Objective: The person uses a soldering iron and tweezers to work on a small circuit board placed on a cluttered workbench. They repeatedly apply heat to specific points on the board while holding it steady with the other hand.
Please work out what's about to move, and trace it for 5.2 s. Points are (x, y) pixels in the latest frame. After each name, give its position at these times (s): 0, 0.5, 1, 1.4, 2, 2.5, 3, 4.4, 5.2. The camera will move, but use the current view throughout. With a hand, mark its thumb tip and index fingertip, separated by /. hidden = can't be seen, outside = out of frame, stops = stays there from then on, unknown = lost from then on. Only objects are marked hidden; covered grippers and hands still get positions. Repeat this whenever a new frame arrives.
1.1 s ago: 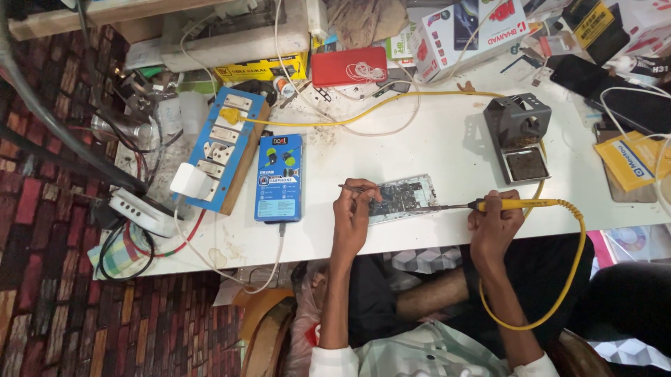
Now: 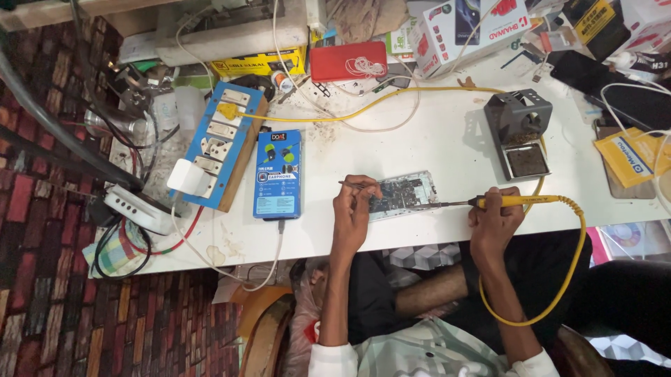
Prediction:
right hand: (494, 189)/(491, 199) (495, 188)/(493, 200) (495, 192)/(493, 201) (506, 195)/(502, 201) (499, 195)/(495, 203) (501, 195)/(498, 203) (502, 199)/(500, 204) (501, 191)/(497, 201) (502, 176)/(495, 189)

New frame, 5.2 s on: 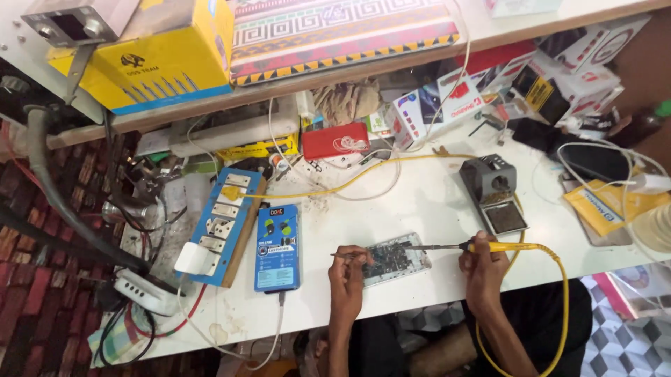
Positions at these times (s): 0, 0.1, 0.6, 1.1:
right hand: (480, 232)/(477, 245) (482, 239)/(478, 245) (476, 244)/(473, 254) (472, 243)/(469, 252)

